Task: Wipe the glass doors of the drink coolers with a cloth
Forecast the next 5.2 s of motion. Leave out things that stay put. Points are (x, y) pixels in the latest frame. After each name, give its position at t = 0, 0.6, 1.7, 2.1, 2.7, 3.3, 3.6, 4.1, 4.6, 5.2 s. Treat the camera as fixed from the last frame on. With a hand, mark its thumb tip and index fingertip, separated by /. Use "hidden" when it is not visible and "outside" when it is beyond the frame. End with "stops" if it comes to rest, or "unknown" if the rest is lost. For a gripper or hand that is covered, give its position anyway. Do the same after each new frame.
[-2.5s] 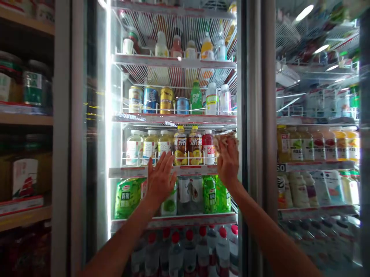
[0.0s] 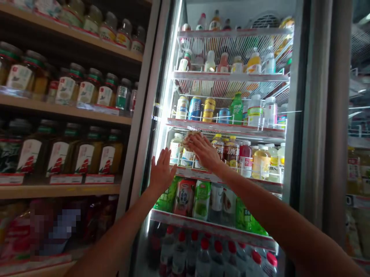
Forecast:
crumpled beige cloth: (192, 141) (168, 128) (251, 132) (262, 139) (241, 155) (283, 146) (295, 143) (278, 147) (251, 156) (284, 143)
left hand: (174, 164)/(171, 150) (150, 166)/(146, 152) (172, 161)/(167, 149) (182, 161)/(178, 148) (190, 163)/(188, 150) (204, 167)/(202, 153) stops
right hand: (199, 147)/(189, 136) (169, 143)/(161, 134) (246, 149)/(243, 135) (253, 156)/(253, 142) (247, 164)/(241, 152) (279, 160)/(281, 144) (286, 159)/(289, 142) (275, 162)/(278, 145) (256, 165)/(254, 150) (274, 159)/(277, 142)

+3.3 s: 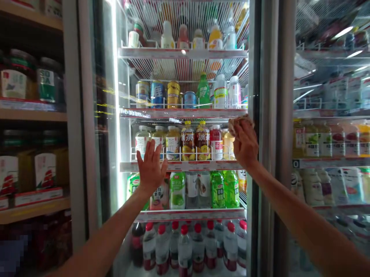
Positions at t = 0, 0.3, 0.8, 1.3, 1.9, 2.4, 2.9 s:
crumpled beige cloth: (240, 125) (250, 120) (236, 126) (211, 140) (241, 121) (237, 127) (214, 141)
right hand: (238, 139)/(238, 123) (244, 137)/(245, 120) (234, 142)/(235, 124) (217, 148)/(212, 133) (234, 139)/(234, 122) (236, 142)/(236, 125) (221, 153)/(218, 138)

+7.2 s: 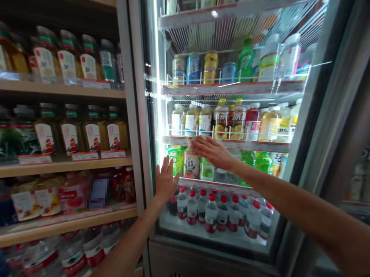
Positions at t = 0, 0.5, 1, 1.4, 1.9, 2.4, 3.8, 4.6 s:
crumpled beige cloth: (197, 145) (256, 137) (290, 167) (272, 179) (231, 197) (223, 175) (205, 164) (223, 168)
left hand: (178, 172)/(175, 158) (211, 193)/(212, 177) (218, 200)/(219, 184) (217, 203)/(217, 187) (209, 205)/(209, 189) (198, 203)/(196, 187) (210, 180)/(206, 166) (219, 177)/(224, 167)
right hand: (203, 146)/(192, 139) (255, 158)/(249, 146) (282, 186)/(287, 174) (267, 196)/(268, 186) (239, 199)/(228, 190) (227, 194)/(217, 184) (210, 185)/(209, 170) (247, 168)/(247, 156)

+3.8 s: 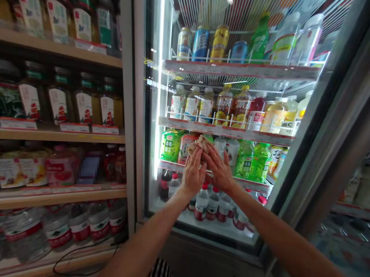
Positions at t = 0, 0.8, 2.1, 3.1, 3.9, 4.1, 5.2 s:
crumpled beige cloth: (201, 147) (220, 154) (195, 133) (175, 104) (200, 94) (175, 80) (207, 53)
left hand: (204, 164)/(202, 148) (214, 163)/(221, 153) (200, 144)/(202, 131) (191, 115)/(186, 101) (203, 108)/(208, 94) (189, 92)/(186, 78) (214, 72)/(217, 54)
right hand: (204, 170)/(204, 153) (244, 157)/(247, 143) (245, 156)/(248, 142) (250, 125)/(258, 105) (262, 109)/(271, 87) (269, 97)/(278, 78) (267, 99)/(278, 76)

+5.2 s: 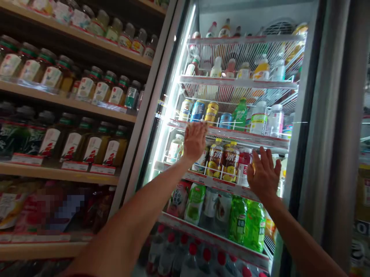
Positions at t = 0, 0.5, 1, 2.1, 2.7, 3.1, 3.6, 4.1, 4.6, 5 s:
crumpled beige cloth: (199, 126) (201, 127) (179, 126) (186, 152) (205, 168) (174, 159) (170, 166) (158, 170) (159, 180) (177, 190)
left hand: (205, 139)/(208, 127) (207, 139)/(209, 127) (189, 134)/(189, 124) (190, 162)/(192, 151) (202, 178)/(208, 167) (183, 172)/(184, 159) (176, 179)/(177, 167) (168, 184)/(168, 172) (168, 194)/(169, 182) (177, 201)/(184, 190)
right hand: (249, 165)/(253, 150) (250, 150)/(255, 135) (247, 150)/(251, 135) (240, 162)/(241, 147) (240, 163)/(241, 148) (230, 176)/(231, 161) (222, 182)/(222, 167) (221, 185)/(223, 170) (221, 192)/(222, 176) (212, 206)/(209, 190)

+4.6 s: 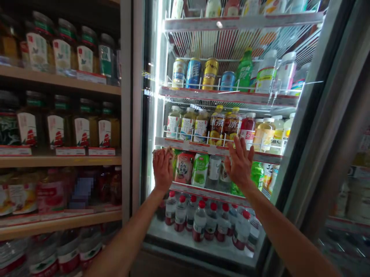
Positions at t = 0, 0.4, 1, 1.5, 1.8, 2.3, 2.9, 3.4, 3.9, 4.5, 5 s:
crumpled beige cloth: (162, 154) (182, 160) (153, 136) (162, 128) (202, 134) (206, 118) (214, 103) (172, 77) (178, 77) (197, 85) (309, 78)
left hand: (174, 166)/(173, 154) (184, 171)/(189, 160) (169, 144)/(165, 133) (173, 138)/(171, 126) (197, 143)/(204, 132) (202, 127)/(209, 116) (210, 115)/(219, 104) (186, 86)/(180, 75) (194, 84)/(188, 73) (184, 93)/(181, 82) (197, 111)/(192, 93)
right hand: (226, 157)/(227, 142) (218, 170)/(215, 156) (234, 161)/(236, 146) (236, 161)/(238, 146) (237, 144)/(240, 128) (242, 137)/(243, 121) (243, 137)/(246, 119) (243, 137)/(247, 119) (244, 136)/(247, 118) (195, 104)/(192, 89) (286, 95)/(298, 72)

